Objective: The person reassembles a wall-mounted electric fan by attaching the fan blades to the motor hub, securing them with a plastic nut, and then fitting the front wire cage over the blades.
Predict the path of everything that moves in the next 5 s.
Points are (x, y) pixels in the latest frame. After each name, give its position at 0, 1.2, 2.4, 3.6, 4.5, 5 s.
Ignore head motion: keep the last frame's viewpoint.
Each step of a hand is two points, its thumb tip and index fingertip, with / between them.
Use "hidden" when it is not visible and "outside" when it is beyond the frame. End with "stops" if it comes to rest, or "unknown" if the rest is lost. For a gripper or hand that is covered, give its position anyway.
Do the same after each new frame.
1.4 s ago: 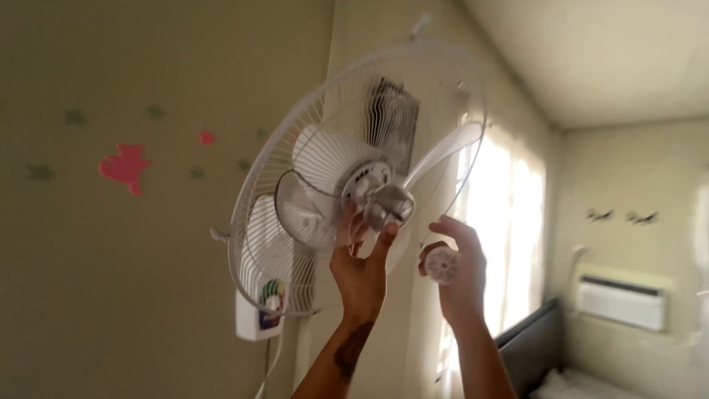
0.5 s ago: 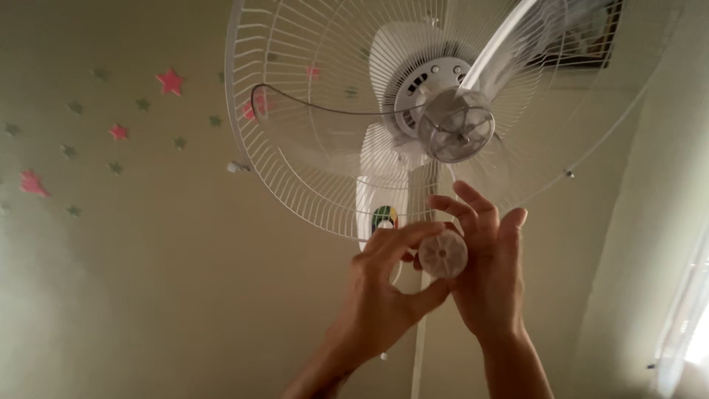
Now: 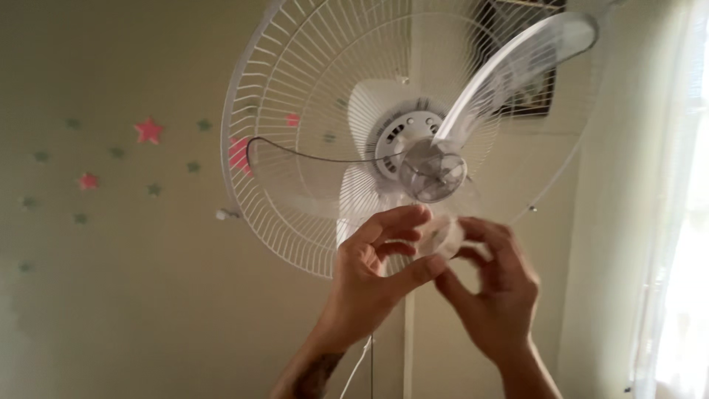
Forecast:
clear plastic fan blades: (430, 168) (435, 157) (436, 161) (446, 162) (435, 160) (427, 152)
white plastic blade nut: (440, 237) (431, 173) (446, 177) (456, 180) (449, 178) hidden
left hand: (436, 265)/(418, 209) (406, 175)/(411, 137) (434, 201)/(430, 159) (431, 192)/(430, 131) (440, 203)/(433, 135) (444, 190)/(448, 144)
right hand: (434, 264)/(461, 219) (439, 202)/(423, 180) (428, 186)/(459, 185) (438, 192)/(469, 170) (442, 207)/(427, 185) (441, 219)/(429, 198)

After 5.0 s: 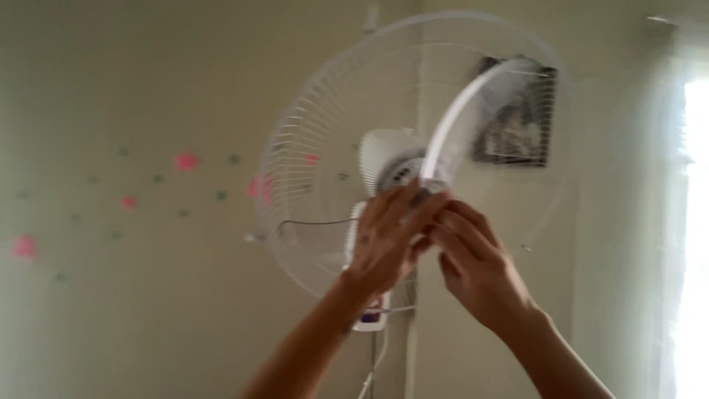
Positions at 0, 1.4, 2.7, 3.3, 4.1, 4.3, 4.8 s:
clear plastic fan blades: (427, 197) (437, 197) (439, 200) stops
left hand: (439, 228)/(440, 190) (440, 239)/(437, 196) (446, 244)/(445, 198) (445, 243)/(446, 193) (453, 242)/(443, 188) stops
right hand: (436, 251)/(425, 232) (442, 247)/(442, 211) (459, 240)/(486, 213) (453, 236)/(483, 211) (432, 249)/(460, 214) (455, 238)/(494, 209) (431, 251)/(473, 210)

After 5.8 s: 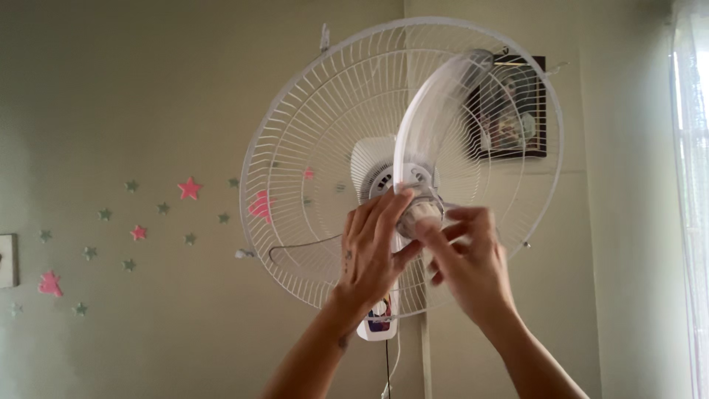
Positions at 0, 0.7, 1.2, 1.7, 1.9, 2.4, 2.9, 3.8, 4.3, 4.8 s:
clear plastic fan blades: (419, 203) (414, 198) (410, 190) (412, 200) (411, 194) (417, 196) (406, 201) (250, 201) (246, 214) (310, 201)
white plastic blade nut: (422, 218) (420, 216) (420, 217) (420, 217) (425, 213) (423, 216) (413, 218) (399, 192) (423, 203) (428, 205)
left hand: (428, 243)/(405, 193) (413, 238)/(399, 182) (401, 235)/(401, 174) (419, 235)/(383, 186) (413, 245)/(379, 207) (417, 251)/(384, 211) (414, 261)/(374, 214) (339, 255)/(335, 217) (352, 271)/(346, 234) (417, 250)/(414, 218)
right hand: (425, 228)/(449, 220) (401, 240)/(429, 210) (417, 245)/(409, 216) (404, 218)/(440, 214) (410, 204)/(445, 214) (401, 213)/(435, 221) (394, 218)/(428, 215) (386, 209)/(414, 161) (405, 199)/(429, 163) (404, 197)/(423, 153)

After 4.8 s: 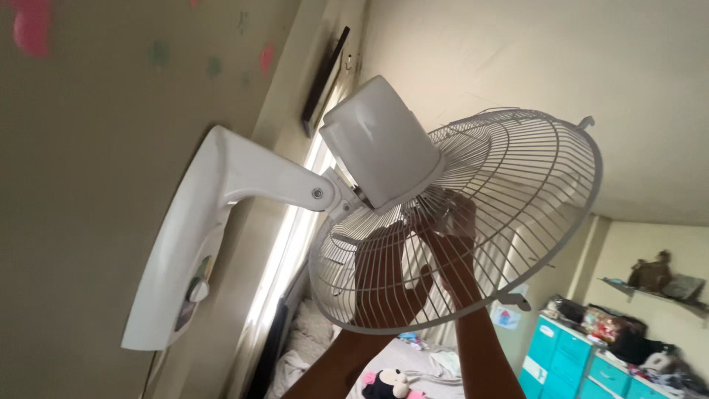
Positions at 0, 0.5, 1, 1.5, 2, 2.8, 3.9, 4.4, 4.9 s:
clear plastic fan blades: (430, 211) (418, 222) (479, 240) stops
left hand: (428, 273)/(413, 241) (422, 273)/(412, 245) (435, 360)/(443, 335) outside unknown
right hand: (423, 224)/(446, 197) (424, 238)/(455, 205) (443, 304)/(465, 270) outside unknown

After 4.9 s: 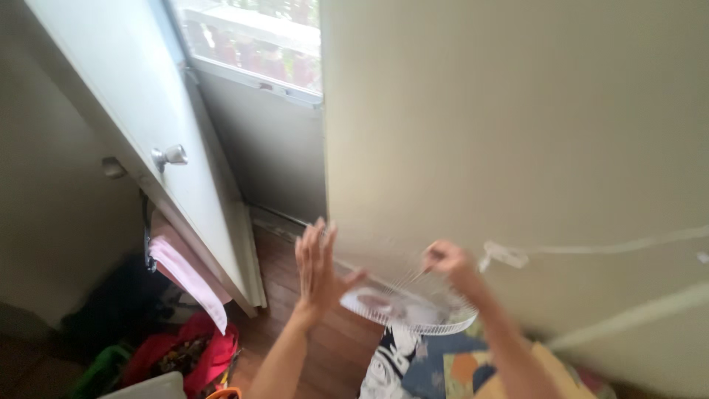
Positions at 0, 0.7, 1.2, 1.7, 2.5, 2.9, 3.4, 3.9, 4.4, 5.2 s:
white front wire fan cage: (404, 297) (553, 189) (667, 198) (706, 214) outside outside outside outside hidden hidden
left hand: (367, 269)/(332, 227) (536, 271)/(444, 219) outside/(654, 310) unknown
right hand: (431, 257)/(429, 262) outside outside outside unknown

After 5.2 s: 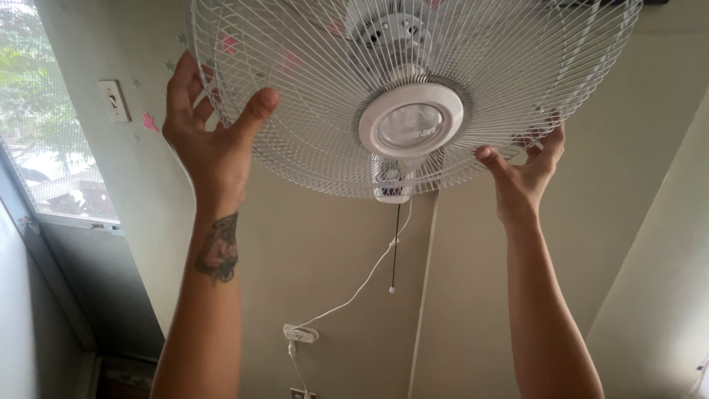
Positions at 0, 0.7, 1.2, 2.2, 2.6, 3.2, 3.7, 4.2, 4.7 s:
white front wire fan cage: (411, 89) (414, 95) (416, 98) (413, 80) (409, 75) (415, 68) (415, 68) (404, 62) (406, 58)
left hand: (271, 98)/(193, 54) (281, 95)/(205, 46) (285, 96)/(208, 47) (385, 208)/(365, 169) (381, 201)/(361, 161) (354, 67)/outside (346, 61)/outside (310, 66)/outside (304, 78)/outside
right hand: (477, 149)/(549, 111) (475, 156)/(543, 116) (471, 155)/(538, 122) (470, 155)/(539, 124) (469, 149)/(554, 122) (473, 148)/(555, 118) (474, 147)/(563, 124) (499, 140)/(551, 120) (504, 143)/(569, 122)

